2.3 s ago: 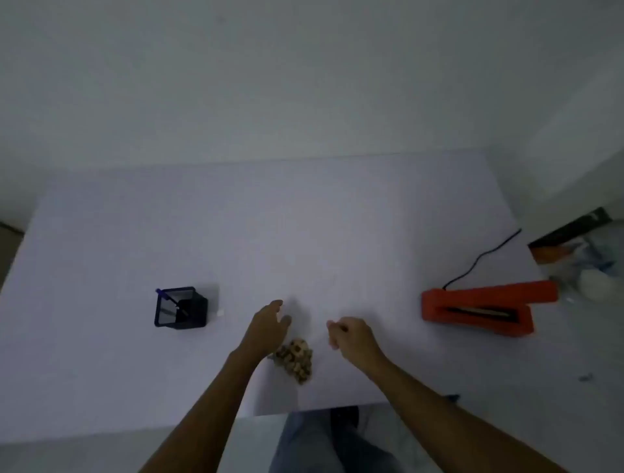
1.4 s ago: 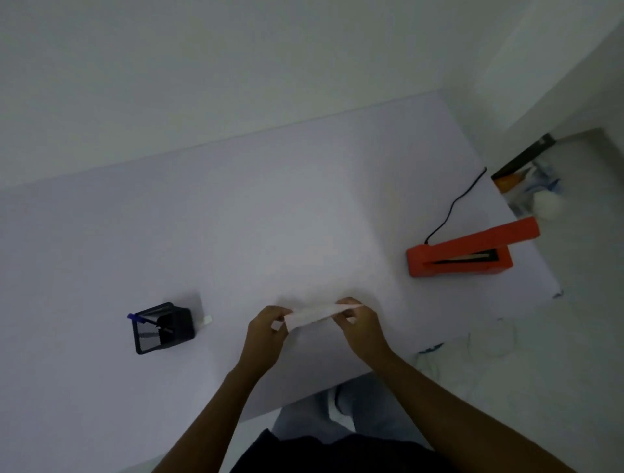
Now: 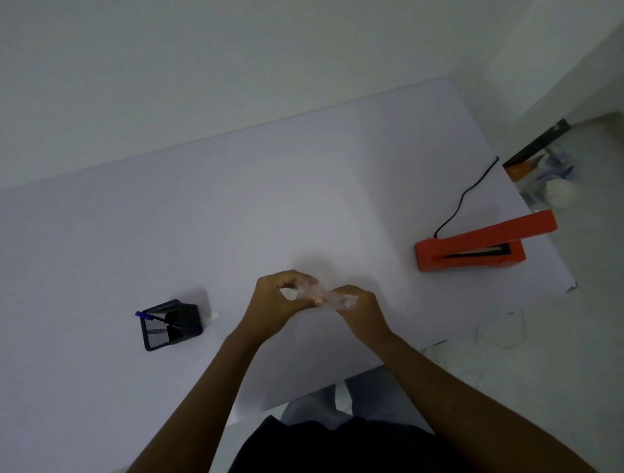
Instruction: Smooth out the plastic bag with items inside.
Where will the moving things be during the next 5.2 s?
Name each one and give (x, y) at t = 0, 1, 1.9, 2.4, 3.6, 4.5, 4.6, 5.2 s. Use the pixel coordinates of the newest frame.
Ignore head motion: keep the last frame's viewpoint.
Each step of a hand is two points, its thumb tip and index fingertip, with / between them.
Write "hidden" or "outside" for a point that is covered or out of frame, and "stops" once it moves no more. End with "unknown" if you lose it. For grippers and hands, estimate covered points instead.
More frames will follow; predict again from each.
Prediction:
clear plastic bag with small brown items: (322, 295) (319, 281) (332, 278) (334, 284) (339, 287) (341, 275) (341, 276) (337, 277)
left hand: (319, 298)/(315, 283) (298, 300)/(300, 290) (309, 296)/(309, 296) (309, 298)/(309, 301) (343, 327)/(345, 302) (342, 328)/(340, 300) stops
right hand: (331, 301)/(330, 298) (329, 296)/(332, 292) (339, 303)/(338, 307) (341, 307)/(342, 313) (364, 264)/(349, 279) (366, 222)/(351, 235) (365, 225)/(349, 237) (344, 229)/(332, 242)

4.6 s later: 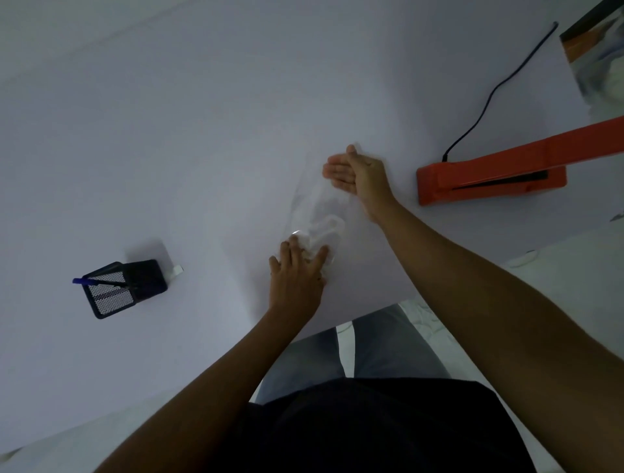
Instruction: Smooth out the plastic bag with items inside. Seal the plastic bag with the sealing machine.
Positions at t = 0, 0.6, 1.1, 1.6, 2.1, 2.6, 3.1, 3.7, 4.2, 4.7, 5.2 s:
clear plastic bag with small brown items: (318, 218) (313, 220) (314, 220) (314, 224) (319, 220) (316, 222) (320, 218) (323, 239) (434, 203) (512, 233) (514, 218)
left hand: (322, 277)/(319, 245) (324, 273)/(320, 244) (325, 275)/(322, 244) (329, 280)/(324, 242) (332, 287)/(325, 244) (334, 286)/(325, 243) (336, 284)/(325, 242) (324, 248)/(306, 238) (404, 197)/(409, 215) (492, 228)/(495, 240) (492, 216)/(496, 228)
right hand: (348, 149)/(330, 166) (322, 156)/(308, 174) (337, 143)/(319, 155) (332, 189)/(317, 203) (351, 138)/(332, 151) (317, 164)/(303, 179) (344, 179)/(356, 157) (332, 208)/(331, 211) (452, 200)/(445, 202) (530, 228)/(520, 237) (533, 218)/(525, 218)

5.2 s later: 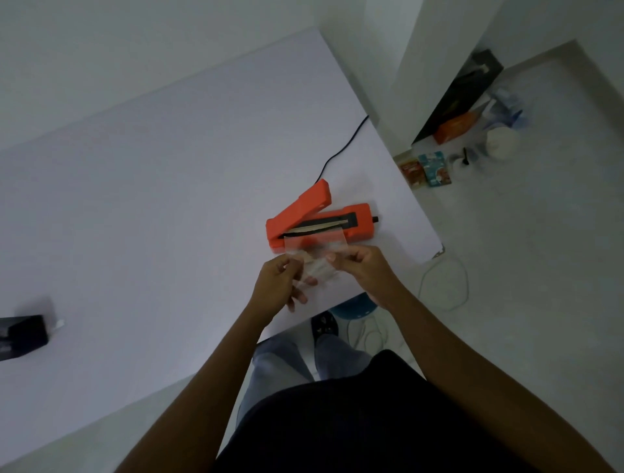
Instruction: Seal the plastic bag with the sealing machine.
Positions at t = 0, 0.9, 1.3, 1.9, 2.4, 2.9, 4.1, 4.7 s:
left hand: (296, 258)/(306, 267) (293, 244)/(304, 250) (292, 242)/(303, 244) (293, 243)/(304, 248) stops
right hand: (330, 258)/(328, 258) (330, 245)/(329, 257) (332, 236)/(330, 254) (334, 236)/(331, 251) (334, 238)/(331, 249) (334, 236)/(331, 246) (337, 234)/(335, 251) (356, 201)/(356, 220)

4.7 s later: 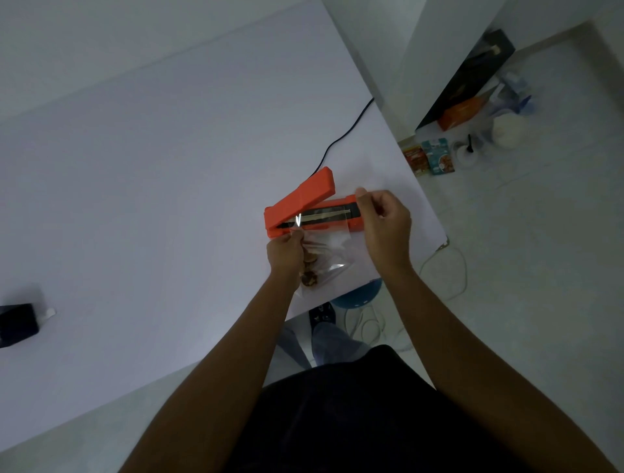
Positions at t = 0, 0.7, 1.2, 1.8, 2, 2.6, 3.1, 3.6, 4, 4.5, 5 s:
clear plastic bag with small brown items: (323, 252) (323, 255) (323, 252) (323, 253) (324, 253) (323, 253) (322, 252) (321, 252) (321, 248) (332, 246) (300, 241)
left hand: (297, 235)/(303, 238) (300, 232)/(306, 238) (300, 235)/(313, 238) (300, 233)/(308, 238) (301, 234)/(309, 241) (301, 235)/(310, 241) (300, 235)/(306, 240) (298, 235)/(303, 238) (293, 231)/(302, 237) (326, 215)/(335, 217) (263, 232)/(277, 236)
right hand: (362, 191)/(361, 211) (365, 181)/(371, 190) (370, 192)/(375, 206) (371, 195)/(373, 208) (371, 196)/(373, 207) (372, 195)/(372, 205) (371, 193)/(368, 202) (334, 194)/(321, 177) (364, 227)/(369, 197) (365, 229)/(368, 197) (335, 256)/(320, 235)

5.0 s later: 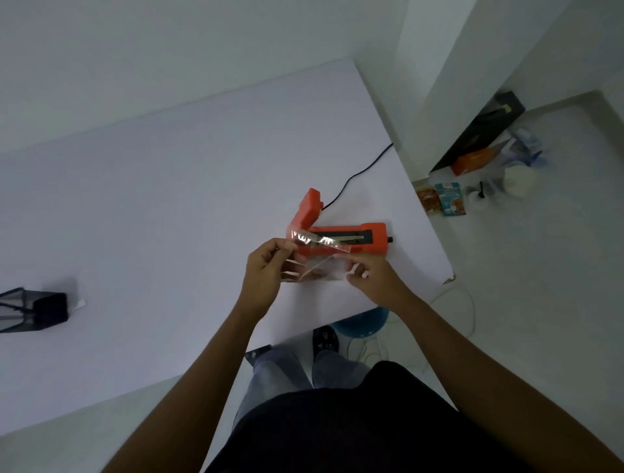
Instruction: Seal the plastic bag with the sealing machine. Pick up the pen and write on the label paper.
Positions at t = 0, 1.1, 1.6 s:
clear plastic bag with small brown items: (318, 258) (174, 263) (190, 262)
left hand: (288, 247)/(299, 251) (151, 272)/(157, 275) (146, 271)/(149, 273)
right hand: (348, 278)/(336, 256) (188, 257)/(185, 263) (197, 252)/(210, 240)

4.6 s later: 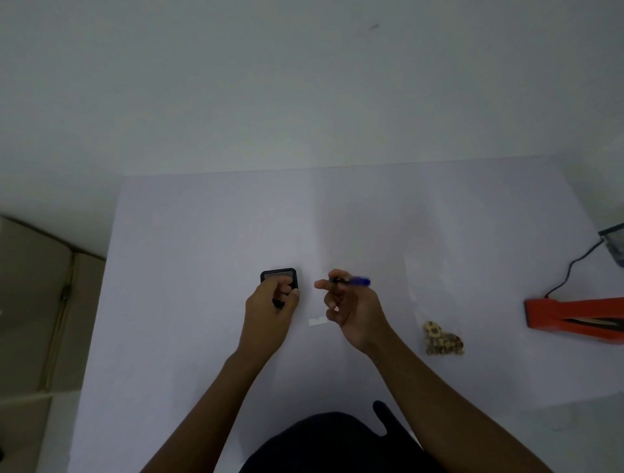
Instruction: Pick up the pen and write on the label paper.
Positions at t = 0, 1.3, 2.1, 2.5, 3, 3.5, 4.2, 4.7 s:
blue marker pen: (350, 281) (336, 289) (352, 301) (352, 311) (353, 307) (339, 310) (331, 327) (331, 330)
small blue pen cap: hidden (316, 305) (283, 332) (283, 333) hidden hidden hidden (287, 322)
left hand: (292, 291)/(290, 281) (313, 300)/(307, 322) (280, 329)/(280, 338) (281, 332)/(279, 333) (313, 324)/(308, 316) (312, 324)/(309, 328) (308, 331)/(307, 335) (307, 331)/(306, 337)
right hand: (337, 282)/(329, 278) (327, 288)/(328, 296) (341, 297)/(340, 309) (340, 305)/(339, 319) (341, 295)/(330, 305) (326, 300)/(320, 307) (319, 316)/(316, 327) (319, 323)/(318, 336)

